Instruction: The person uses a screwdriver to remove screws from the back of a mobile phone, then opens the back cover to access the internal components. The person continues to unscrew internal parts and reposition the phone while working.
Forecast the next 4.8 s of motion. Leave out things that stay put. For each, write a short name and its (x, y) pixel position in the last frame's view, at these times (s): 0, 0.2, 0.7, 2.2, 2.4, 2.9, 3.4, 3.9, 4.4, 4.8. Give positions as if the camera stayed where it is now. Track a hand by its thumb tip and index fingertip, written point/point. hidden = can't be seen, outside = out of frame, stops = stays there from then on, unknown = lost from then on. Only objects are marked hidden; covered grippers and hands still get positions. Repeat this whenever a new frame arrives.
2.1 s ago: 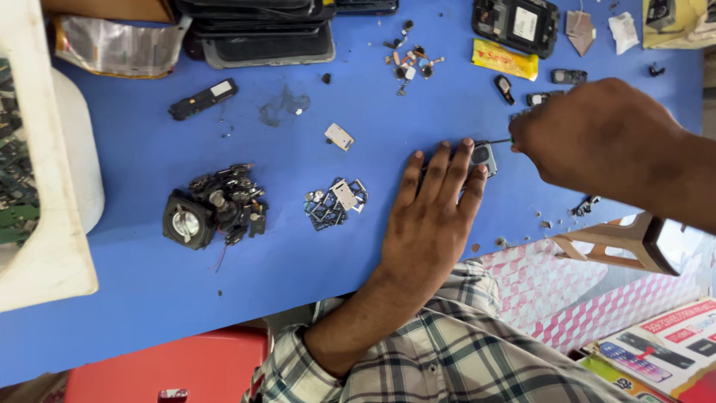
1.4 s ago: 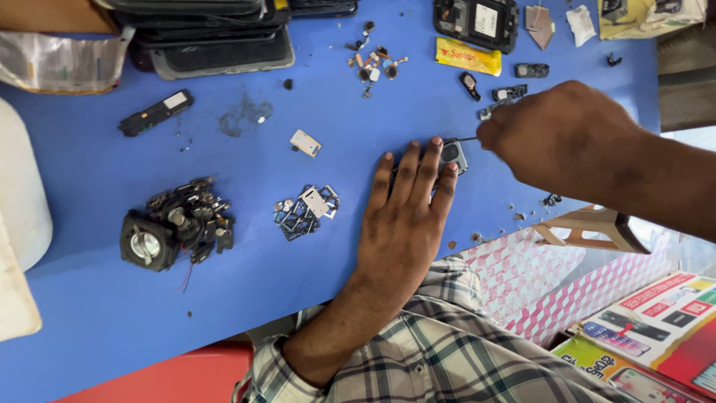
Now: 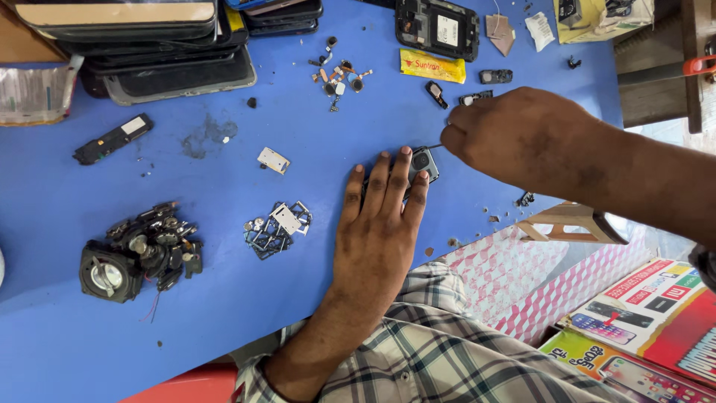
right hand: (488, 151)/(468, 141) (482, 144)/(475, 147) (487, 142)/(457, 136) (486, 142)/(477, 139) (487, 145)/(483, 147) (476, 170)/(450, 148) (475, 159)/(469, 143) (474, 150)/(471, 145) (470, 145)/(470, 140) (480, 149)/(465, 142)

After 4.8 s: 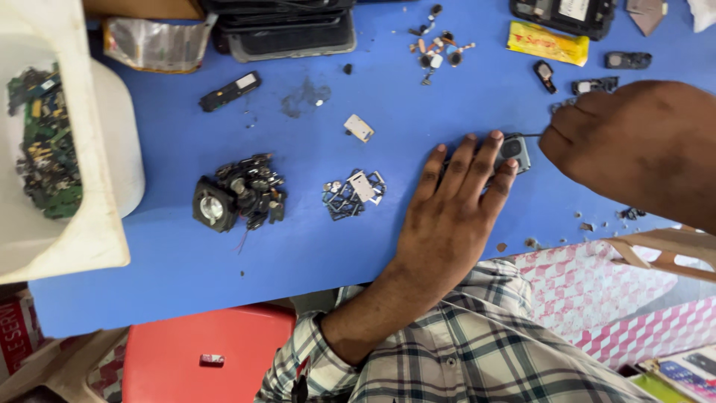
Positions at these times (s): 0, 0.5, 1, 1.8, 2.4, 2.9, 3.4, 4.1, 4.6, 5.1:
black keypad mobile phone: (500, 158) (504, 172) (521, 188) (531, 205) (481, 209) (493, 211) (504, 199) (522, 212) (535, 240) (536, 255)
green and black screwdriver: (538, 135) (564, 141) (632, 175) (565, 168) (559, 167) (525, 158) (543, 145) (578, 154) (587, 184) (594, 202)
left hand: (492, 200)/(505, 161) (490, 205)/(519, 170) (496, 209)/(544, 179) (524, 221)/(563, 203) (470, 208)/(469, 188) (480, 213)/(477, 202) (498, 225)/(484, 184) (521, 236)/(515, 190) (533, 262)/(526, 214) (533, 275)/(511, 219)
right hand: (590, 146)/(573, 135) (573, 161)/(592, 150) (645, 202)/(619, 191) (559, 216)/(551, 189) (554, 198)/(534, 182) (522, 196)/(508, 181) (546, 179)/(526, 181) (545, 191)/(554, 167) (548, 222)/(568, 197) (563, 235)/(575, 212)

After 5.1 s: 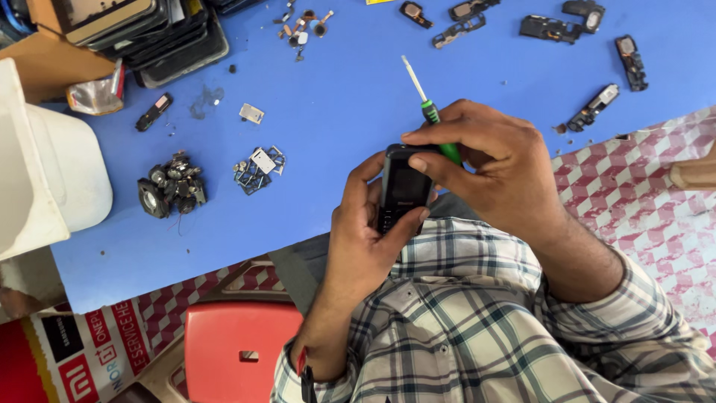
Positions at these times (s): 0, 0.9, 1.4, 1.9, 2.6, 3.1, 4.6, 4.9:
black keypad mobile phone: (405, 188) (405, 189) (399, 184) (378, 164) (373, 164) (376, 167) (370, 152) (368, 147)
green and black screwdriver: (433, 116) (428, 122) (433, 121) (437, 141) (404, 136) (402, 127) (405, 128) (404, 140)
left hand: (422, 210)/(391, 157) (428, 222)/(407, 182) (412, 205)/(386, 186) (355, 199)/(339, 179) (366, 184)/(347, 158) (359, 176)/(347, 154) (370, 180)/(357, 173) (359, 180)/(352, 177)
right hand: (414, 161)/(411, 134) (406, 165)/(409, 140) (420, 180)/(413, 143) (423, 153)/(425, 152) (383, 178)/(386, 145) (381, 180)/(386, 148) (398, 169)/(393, 137) (399, 168)/(402, 146)

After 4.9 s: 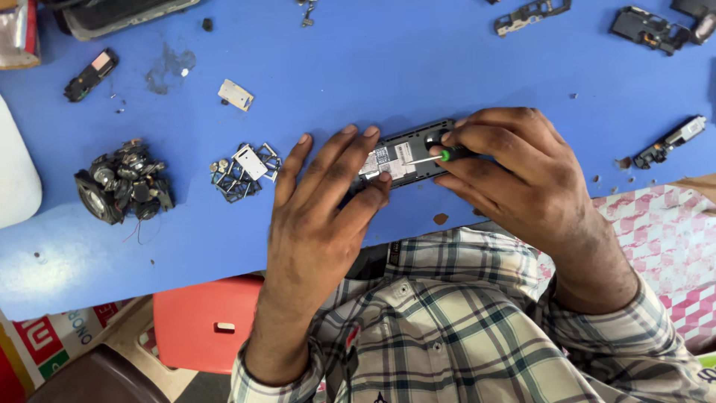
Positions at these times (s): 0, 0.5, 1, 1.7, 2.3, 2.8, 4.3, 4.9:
black keypad mobile phone: (403, 156) (397, 155) (393, 153) (392, 154) (387, 149) (361, 148) (342, 154) (347, 154)
green and black screwdriver: (450, 154) (451, 160) (439, 168) (642, 77) (540, 81) (271, 58) (49, 78) (41, 76)
left hand: (385, 194)/(377, 191) (383, 222)/(379, 173) (367, 208)/(363, 166) (366, 201)/(369, 173) (368, 202)/(365, 165) (352, 205)/(350, 168) (341, 197)/(339, 173) (342, 199)/(340, 170)
right hand: (437, 187)/(449, 163) (439, 177)/(444, 166) (434, 175)/(430, 161) (657, 118)/(644, 86) (533, 81)/(542, 87) (270, 90)/(247, 63) (92, 84)/outside (83, 78)/outside

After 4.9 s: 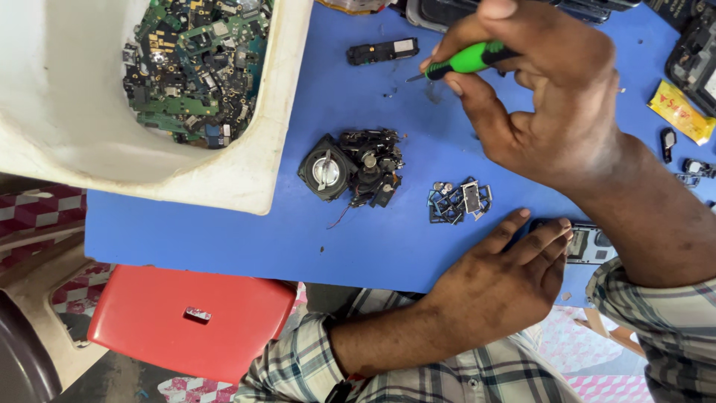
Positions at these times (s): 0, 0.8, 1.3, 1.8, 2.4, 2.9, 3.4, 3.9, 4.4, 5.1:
black keypad mobile phone: (575, 242) (579, 252) (572, 262) (566, 263) (567, 264) (568, 265) (573, 260) (580, 262) (579, 270) (570, 273)
green and black screwdriver: (464, 60) outside outside (648, 302) (658, 283) (655, 287) (645, 304) (688, 290) (705, 281) (685, 283)
left hand: (544, 273)/(550, 247) (548, 291)/(556, 257) (545, 295)/(549, 268) (549, 298)/(548, 274) (550, 301)/(549, 276) (550, 300)/(549, 275) (557, 300)/(551, 272) (561, 304)/(557, 274) (552, 300)/(557, 272) (551, 301)/(556, 271)
right hand: (461, 73)/(494, 2) outside (706, 294)/outside (606, 301)/(624, 271) (631, 288)/(636, 273) (629, 289)/(631, 277) (614, 291)/(634, 277) (646, 305)/(711, 292) (631, 287)/outside (644, 312)/(699, 286)

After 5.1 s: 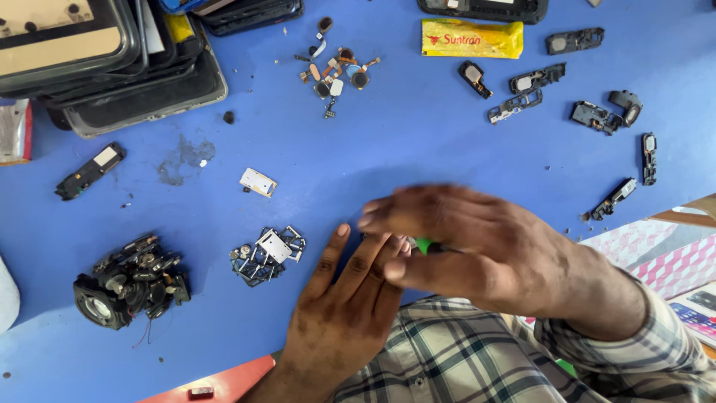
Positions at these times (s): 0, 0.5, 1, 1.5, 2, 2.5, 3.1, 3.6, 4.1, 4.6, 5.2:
black keypad mobile phone: (412, 244) (411, 237) (409, 229) (399, 230) (409, 232) (405, 232) (410, 239) (409, 229) (411, 223) (412, 236) (414, 235)
green and black screwdriver: (425, 245) (433, 235) (436, 241) (440, 232) (444, 225) (427, 236) hidden hidden (426, 227) (433, 237) (439, 228)
right hand: (415, 285)/(408, 256) (409, 267)/(407, 243) (393, 247)/(384, 241) (404, 260)/(411, 237) (410, 230)/(412, 210) (409, 243)/(410, 209) (425, 235)/(424, 239) (422, 243)/(410, 232) (422, 238)/(418, 233) (411, 252)/(406, 244) (410, 261)/(416, 234)

